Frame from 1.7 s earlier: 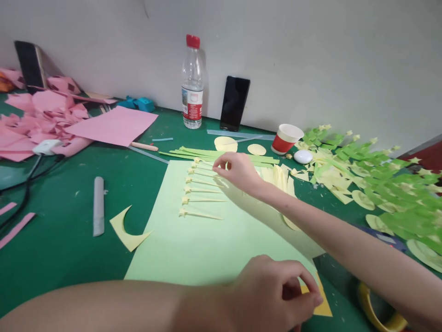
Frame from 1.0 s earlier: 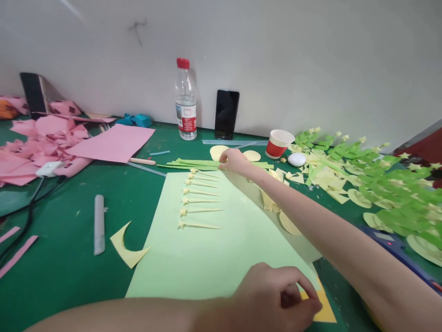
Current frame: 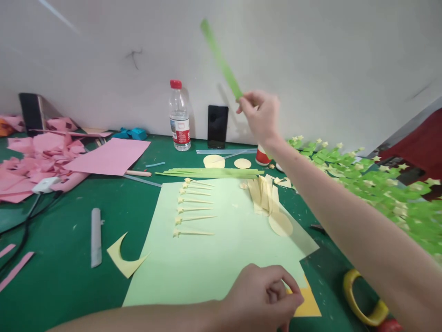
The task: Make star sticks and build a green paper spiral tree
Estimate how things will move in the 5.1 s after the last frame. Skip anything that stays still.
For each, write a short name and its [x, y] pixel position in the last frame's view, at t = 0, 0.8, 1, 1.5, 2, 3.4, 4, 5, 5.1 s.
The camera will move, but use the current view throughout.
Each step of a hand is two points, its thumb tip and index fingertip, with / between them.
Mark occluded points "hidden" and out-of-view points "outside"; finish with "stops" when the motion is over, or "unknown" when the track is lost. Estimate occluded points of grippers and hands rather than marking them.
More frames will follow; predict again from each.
long green paper strip: [224, 65] [305, 311] outside outside outside outside outside outside [348, 271]
left hand: [299, 300]/[296, 308] [290, 244]/[294, 273] [313, 267]/[306, 319] [297, 241]/[309, 250] [306, 261]/[314, 268] [235, 321]/outside [234, 313]/outside [283, 240]/[288, 245] [283, 240]/[291, 253]
right hand: [240, 104]/[233, 108] [303, 270]/[288, 261] [304, 267]/[294, 268] [322, 258]/[322, 269] [325, 262]/[325, 278] [310, 262]/[295, 238] [319, 276]/[306, 257] [302, 254]/[313, 284] [302, 256]/[314, 285]

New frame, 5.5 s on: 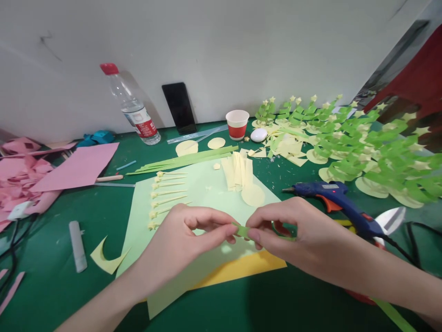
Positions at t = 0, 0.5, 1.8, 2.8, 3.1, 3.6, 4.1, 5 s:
long green paper strip: [290, 238] [293, 241] [288, 249] [306, 271] [257, 257] [333, 296] [309, 296] [268, 259]
left hand: [233, 228]/[241, 239] [232, 227]/[244, 243] [246, 242]/[249, 253] [249, 246]/[272, 261] [250, 253]/[244, 275] [247, 241]/[238, 263] [240, 251]/[234, 267] [245, 248]/[236, 256]
right hand: [250, 231]/[253, 255] [253, 234]/[252, 256] [256, 250]/[265, 267] [240, 250]/[247, 254] [235, 278]/[241, 267] [234, 269]/[236, 258] [229, 271]/[234, 254] [248, 241]/[235, 258]

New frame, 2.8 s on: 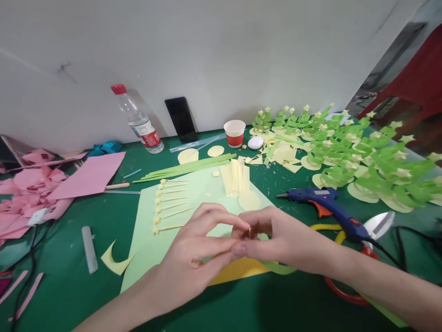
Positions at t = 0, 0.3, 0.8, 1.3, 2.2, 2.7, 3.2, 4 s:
long green paper strip: [285, 269] [245, 258] [306, 290] [288, 291] [255, 260] [260, 276] [277, 272] [301, 277]
left hand: [239, 248]/[257, 261] [241, 255]/[234, 273] [238, 245]/[230, 263] [233, 253]/[226, 267] [238, 250]/[228, 257] [234, 238]/[232, 267] [239, 245]/[229, 249] [245, 278]/[244, 265]
right hand: [229, 252]/[237, 256] [225, 275]/[231, 266] [225, 268]/[228, 259] [221, 270]/[226, 256] [238, 245]/[227, 259] [234, 235]/[231, 242] [230, 240]/[237, 248] [234, 281]/[239, 274]

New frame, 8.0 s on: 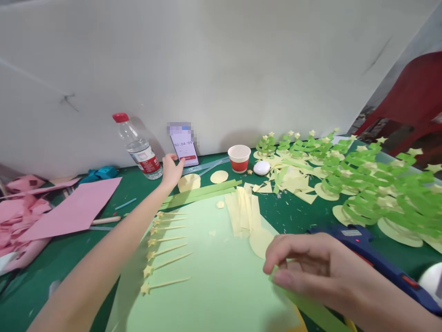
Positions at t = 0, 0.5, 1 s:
left hand: [186, 158]/[182, 154] [281, 302]/[297, 303] outside
right hand: [264, 279]/[262, 287] [289, 308]/[274, 312] outside

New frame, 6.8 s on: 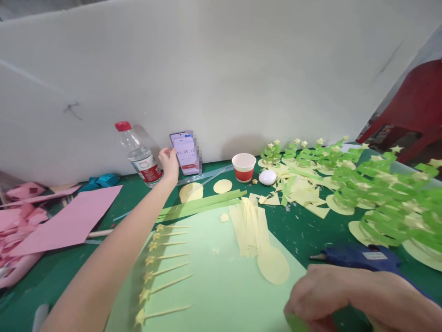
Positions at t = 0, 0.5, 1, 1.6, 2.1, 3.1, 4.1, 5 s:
left hand: [179, 147]/[175, 143] outside outside unknown

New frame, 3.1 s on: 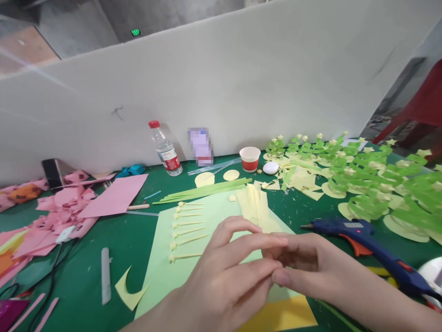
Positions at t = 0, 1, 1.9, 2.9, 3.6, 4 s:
long green paper strip: [325, 306] [327, 318] [321, 316] [318, 319] [291, 292] [317, 316]
left hand: [275, 269]/[289, 274] [273, 281]/[268, 292] [275, 277]/[262, 290] [263, 282]/[266, 296] [273, 278]/[274, 294] [275, 283]/[280, 297]
right hand: [260, 274]/[258, 279] [261, 298]/[265, 294] [260, 295]/[263, 291] [261, 295]/[264, 291] [276, 322]/[270, 298] [266, 295]/[272, 295]

